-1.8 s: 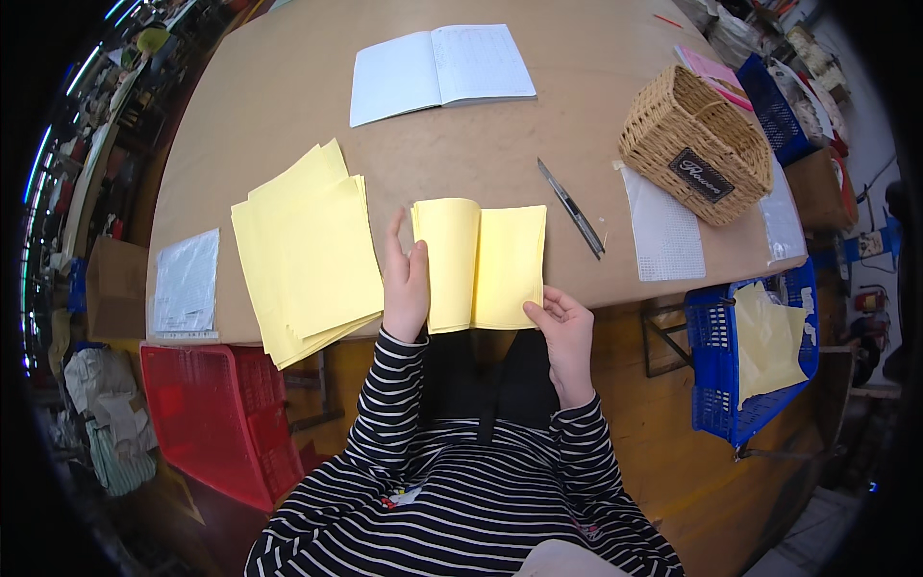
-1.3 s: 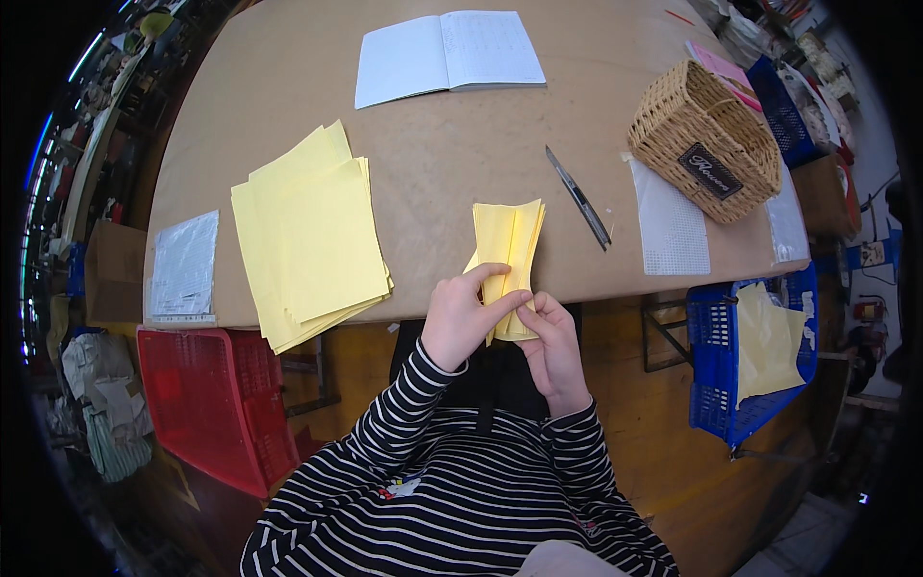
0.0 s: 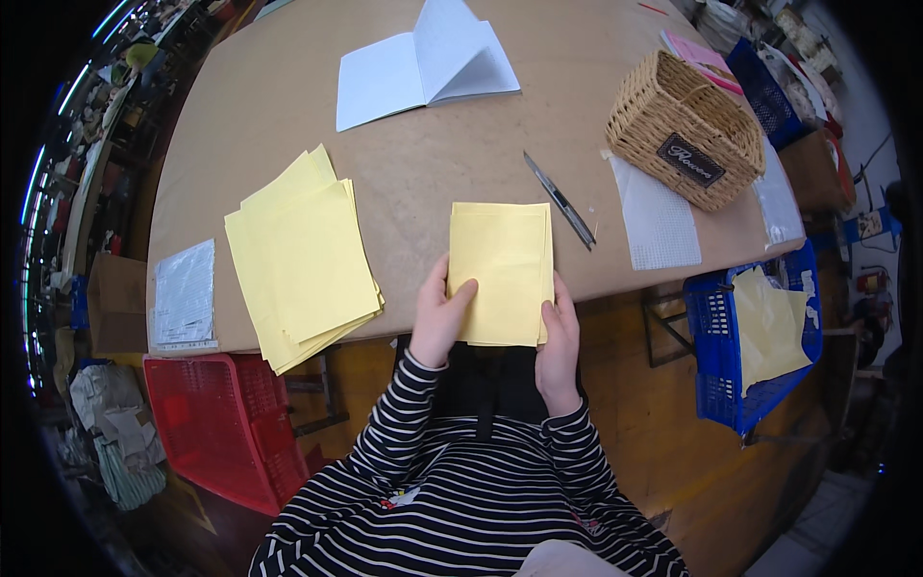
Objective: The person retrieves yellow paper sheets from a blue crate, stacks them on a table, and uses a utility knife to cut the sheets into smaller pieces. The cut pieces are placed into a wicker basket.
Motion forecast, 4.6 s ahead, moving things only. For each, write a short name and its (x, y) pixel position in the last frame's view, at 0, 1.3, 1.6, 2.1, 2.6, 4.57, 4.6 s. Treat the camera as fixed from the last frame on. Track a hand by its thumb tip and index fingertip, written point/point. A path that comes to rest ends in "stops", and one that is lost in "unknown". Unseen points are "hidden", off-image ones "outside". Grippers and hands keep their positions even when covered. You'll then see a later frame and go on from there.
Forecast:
small stack of yellow paper: (502, 273) (660, 226) (650, 220) (654, 231) stops
bunch of yellow paper sheets: (322, 264) (322, 264) (329, 260) (452, 288) (509, 230) (484, 264) (484, 263)
left hand: (470, 281)/(456, 248) (300, 275)/(272, 277) (319, 283)/(295, 275) (385, 278)/(389, 256) (448, 252)/(446, 224) (466, 267)/(456, 269) (465, 268)/(455, 272)
right hand: (536, 305)/(545, 271) (689, 233)/(695, 212) (637, 242)/(640, 217) (528, 259)/(519, 228) (580, 260)/(591, 234) (509, 290)/(521, 257) (510, 290)/(521, 258)

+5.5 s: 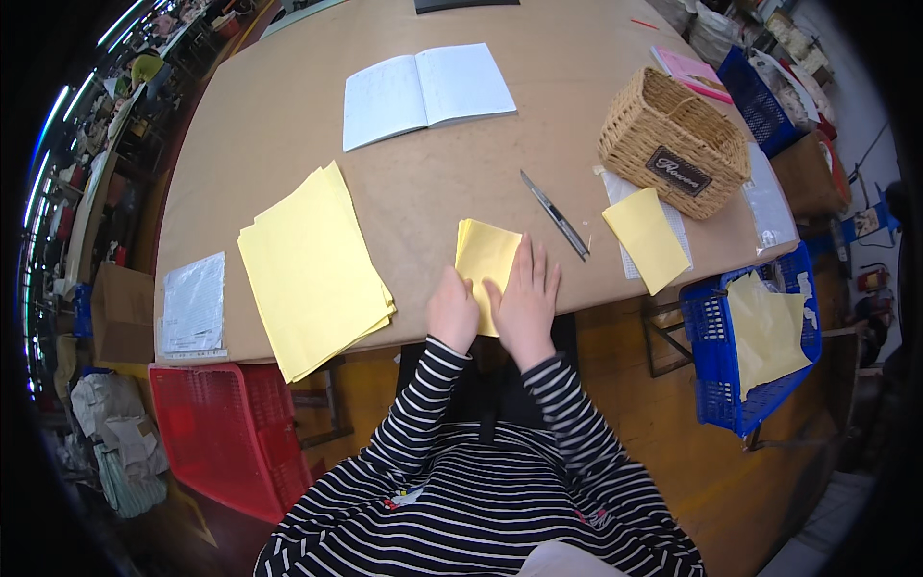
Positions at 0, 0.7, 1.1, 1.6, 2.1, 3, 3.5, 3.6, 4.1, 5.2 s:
bunch of yellow paper sheets: (486, 268) (482, 259) (481, 253) (483, 255) (485, 256) (485, 256) (455, 236) (454, 235) (457, 228) (476, 246)
utility knife: (557, 216) (545, 216) (563, 239) (548, 253) (512, 265) (518, 305) (577, 326) (554, 328) (525, 345) (537, 352)
left hand: (469, 282)/(458, 285) (458, 258)/(449, 256) (460, 257)/(450, 261) (459, 258)/(449, 262) (462, 263)/(452, 263) (462, 260)/(452, 261) (438, 245)/(448, 237) (438, 241)/(448, 237) (430, 235)/(442, 240) (455, 247)/(455, 238)
right hand: (489, 284)/(527, 244) (554, 227)/(564, 218) (566, 255)/(565, 260) (555, 270)/(547, 248) (524, 275)/(516, 260) (536, 318)/(522, 301) (566, 344)/(572, 311) (555, 349)/(555, 322) (539, 361)/(530, 328) (527, 361)/(524, 332)

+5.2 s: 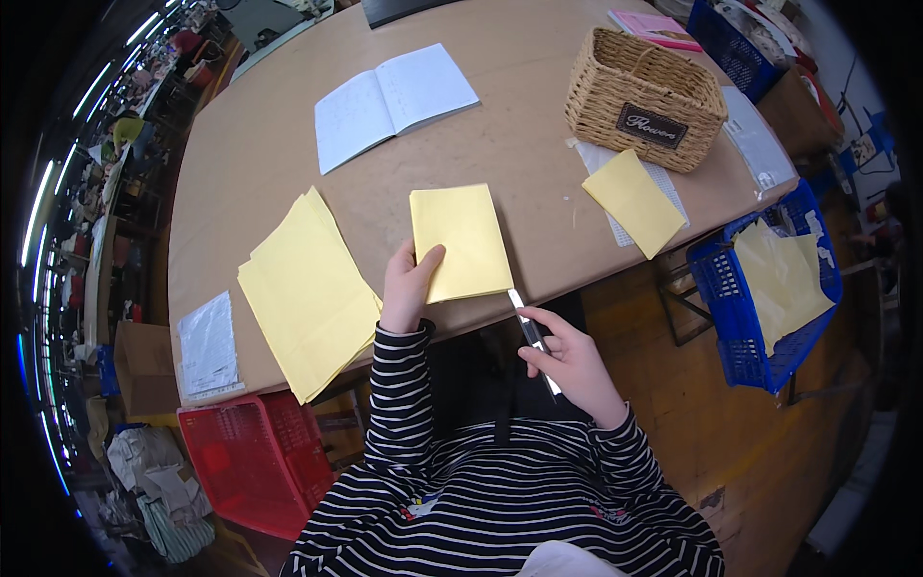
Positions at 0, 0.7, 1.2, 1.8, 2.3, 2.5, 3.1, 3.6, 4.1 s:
bunch of yellow paper sheets: (460, 242) (466, 254) (469, 256) (469, 257) (469, 253) (470, 252) (472, 252) (509, 271) (545, 255)
small stack of yellow paper: hidden hidden hidden hidden hidden hidden hidden (405, 253) (467, 262)
utility knife: (532, 338) (530, 326) (535, 314) (533, 291) (528, 167) (541, 185) stops
left hand: (438, 247)/(439, 238) (506, 224)/(492, 196) (494, 227)/(482, 200) (481, 237)/(474, 217) (502, 232)/(473, 216) (501, 229)/(480, 230) (451, 240)/(464, 238) (402, 251)/(421, 255) (441, 253)/(425, 240)
right hand: (526, 348)/(519, 319) (534, 346)/(532, 315) (553, 344)/(546, 317) (554, 317)/(543, 290) (545, 199)/(541, 176) (543, 232)/(543, 213) (491, 282)/(481, 273) (544, 304)/(530, 287) (565, 293)/(559, 279)

